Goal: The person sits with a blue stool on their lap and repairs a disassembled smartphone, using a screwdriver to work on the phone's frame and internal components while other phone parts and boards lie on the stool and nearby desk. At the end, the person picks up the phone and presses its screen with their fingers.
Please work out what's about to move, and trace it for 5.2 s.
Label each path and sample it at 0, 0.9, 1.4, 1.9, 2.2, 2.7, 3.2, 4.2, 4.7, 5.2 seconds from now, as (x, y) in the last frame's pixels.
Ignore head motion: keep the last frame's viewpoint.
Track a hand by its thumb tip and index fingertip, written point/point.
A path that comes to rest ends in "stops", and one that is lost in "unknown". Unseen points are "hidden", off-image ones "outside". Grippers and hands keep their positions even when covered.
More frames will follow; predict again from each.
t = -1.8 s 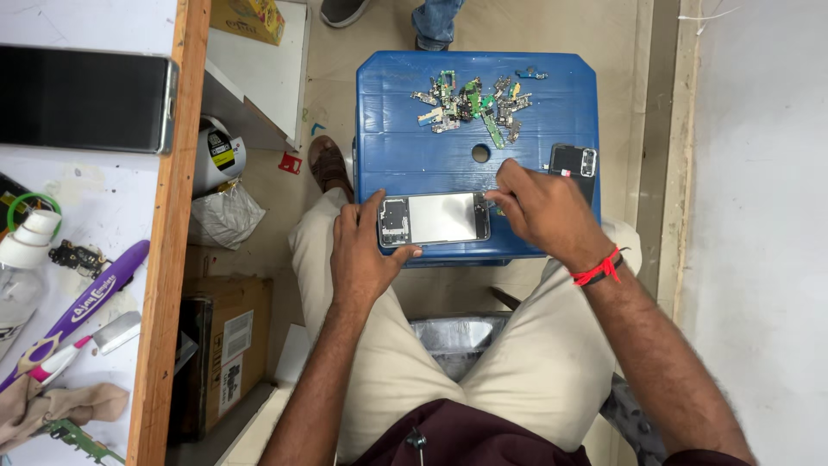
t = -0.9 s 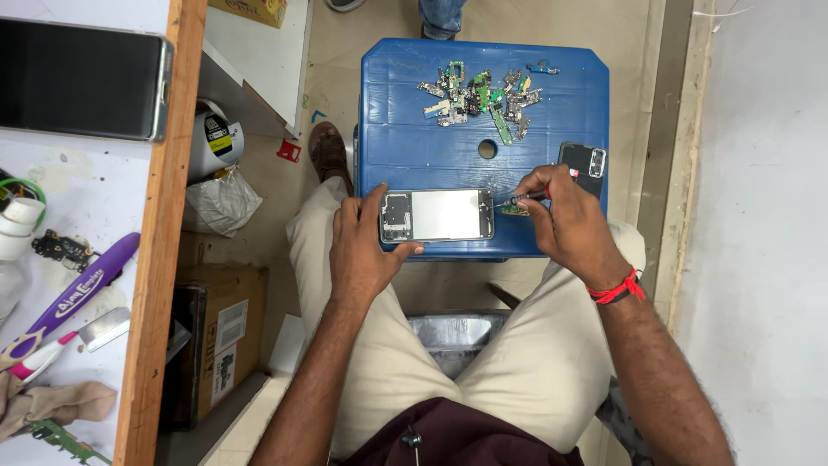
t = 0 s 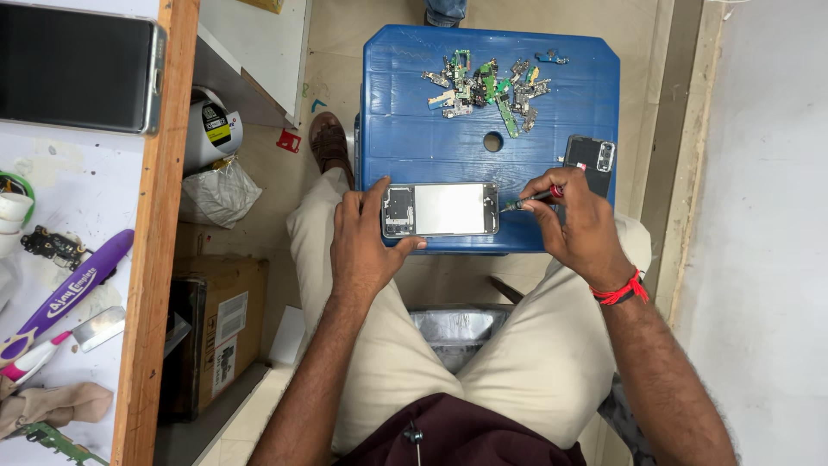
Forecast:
small red-handled screwdriver: (532, 199) (521, 208) (514, 212) (512, 205) (513, 210) (521, 210) (517, 214) (545, 209) (525, 225) (503, 230)
left hand: (425, 247)/(384, 178) (415, 236)/(371, 166) (423, 250)/(383, 183) (420, 246)/(377, 179) (420, 246)/(377, 179) (421, 250)/(379, 185) (419, 251)/(378, 186) (484, 267)/(485, 223) (472, 266)/(487, 225) (467, 265)/(484, 226)
right hand: (526, 199)/(543, 180) (488, 186)/(508, 179) (512, 216)/(512, 205) (506, 211)/(514, 198) (510, 216)/(515, 202) (518, 212)/(530, 206) (513, 217)/(524, 210) (534, 211)/(548, 199) (513, 231)/(524, 218) (494, 236)/(507, 228)

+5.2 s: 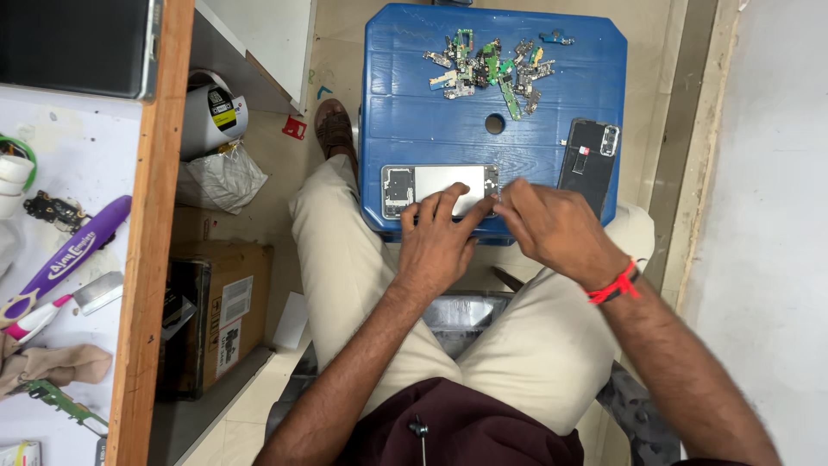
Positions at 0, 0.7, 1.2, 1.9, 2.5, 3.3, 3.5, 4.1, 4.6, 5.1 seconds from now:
small red-handled screwdriver: (510, 203) (514, 202) (512, 196) (511, 200) (527, 194) (522, 180) (524, 180) (520, 185) (495, 180) (495, 183)
opened smartphone with silver battery: (440, 192) (440, 189) (440, 187) (437, 182) (435, 178) (431, 168) stops
left hand: (470, 244)/(489, 203) (472, 246)/(490, 199) (471, 243)/(489, 195) (470, 240)/(489, 191) (467, 237)/(488, 188) (465, 230)/(487, 180) (464, 231)/(484, 184) (463, 230)/(483, 186) (462, 226)/(469, 166) (461, 229)/(468, 171)
right hand: (500, 210)/(514, 201) (504, 215)/(526, 199) (498, 197)/(514, 189) (508, 203)/(515, 196) (508, 197)/(525, 183) (523, 187)/(518, 178) (525, 187)/(521, 181) (510, 188)/(515, 179) (487, 183)/(497, 174) (510, 183)/(513, 178)

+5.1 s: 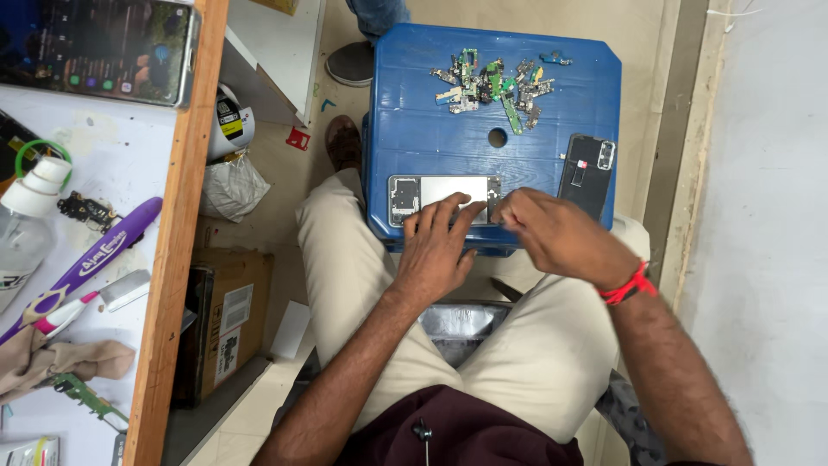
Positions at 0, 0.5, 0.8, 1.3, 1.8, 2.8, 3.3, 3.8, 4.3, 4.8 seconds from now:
small red-handled screwdriver: (505, 221) (507, 226) (508, 225) (511, 224) (520, 226) (531, 186) (527, 181) (521, 183) (500, 185) (505, 186)
right hand: (518, 222)/(520, 218) (497, 239)/(515, 221) (517, 237)/(518, 225) (496, 226)/(514, 215) (506, 227)/(512, 216) (516, 184)/(530, 180) (515, 175)/(531, 173) (513, 177)/(530, 173) (495, 189)/(502, 176) (499, 190)/(512, 178)

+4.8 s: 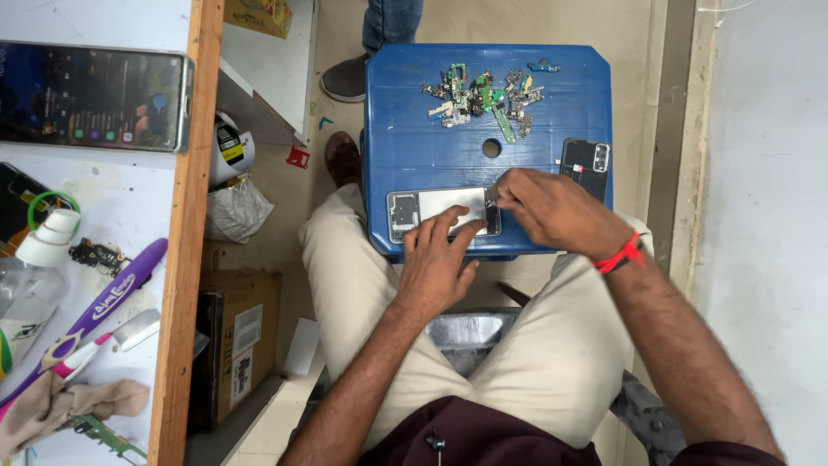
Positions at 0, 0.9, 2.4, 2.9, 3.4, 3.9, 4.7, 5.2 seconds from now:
small red-handled screwdriver: (506, 199) (511, 201) (519, 185) (521, 188) (524, 191) (517, 179) (525, 178) (526, 180)
opened smartphone with silver battery: (444, 214) (442, 211) (445, 203) (445, 202) stops
left hand: (473, 268)/(481, 222) (472, 263)/(480, 219) (486, 229)/(490, 184) (477, 233)/(468, 170) (478, 232)/(471, 172) (477, 231)/(479, 175) (474, 227)/(490, 179) (475, 228)/(490, 181)
right hand: (500, 204)/(511, 192) (501, 203)/(509, 192) (497, 179)/(519, 173) (492, 178)/(507, 161) (506, 185)/(514, 173) (519, 186)/(516, 171) (517, 181)/(517, 168) (511, 177)/(517, 166)

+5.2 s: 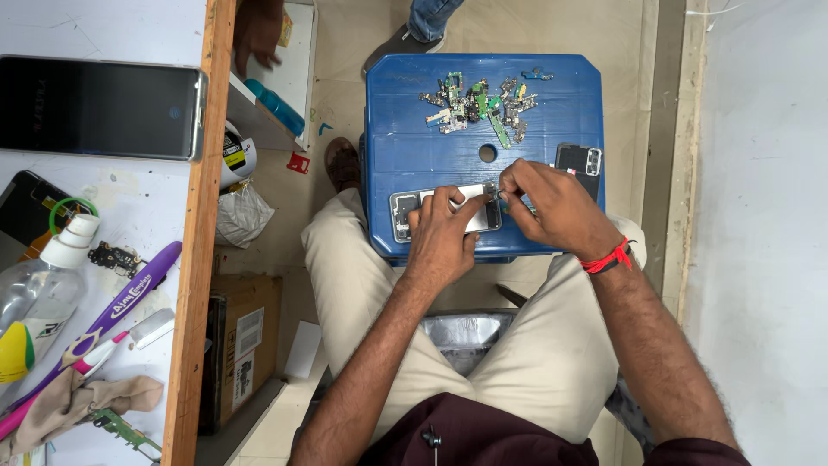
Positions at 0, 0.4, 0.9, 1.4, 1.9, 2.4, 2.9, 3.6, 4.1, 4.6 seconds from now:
small red-handled screwdriver: (520, 199) (512, 194) hidden hidden hidden (503, 189) (513, 193) (523, 187) (521, 176) (505, 175)
left hand: (473, 241)/(487, 198) (471, 242)/(484, 199) (471, 243)/(484, 198) (474, 240)/(486, 197) (474, 240)/(484, 197) (474, 240)/(487, 196) (472, 241)/(486, 195) (474, 243)/(484, 195) (480, 244)/(485, 178) (479, 244)/(482, 182)
right hand: (506, 196)/(512, 187) (496, 194)/(511, 185) (486, 187)/(500, 181) (487, 190)/(502, 181) (491, 191)/(500, 183) (499, 196)/(502, 184) (506, 197)/(504, 184) (518, 190)/(525, 183) (515, 180)/(522, 172) (489, 175)/(510, 166)

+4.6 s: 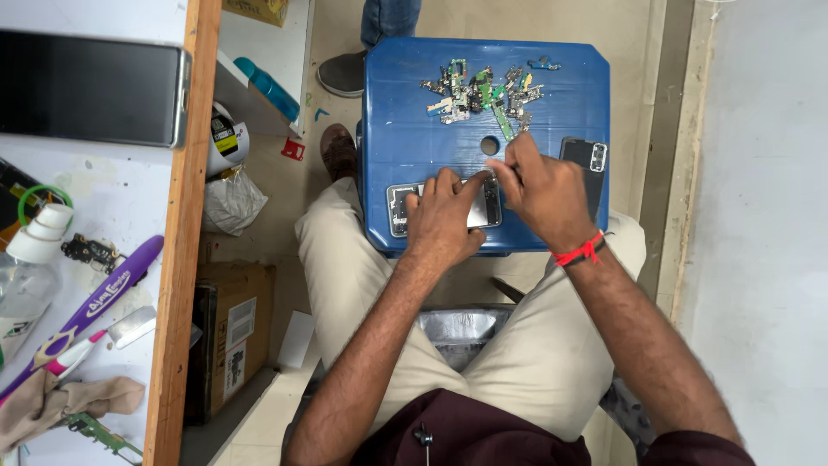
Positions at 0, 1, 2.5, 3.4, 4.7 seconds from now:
right hand: (490, 168)/(512, 160) (490, 161)/(507, 149) (501, 170)/(512, 153) (514, 172)/(518, 159) (517, 166)/(517, 151)

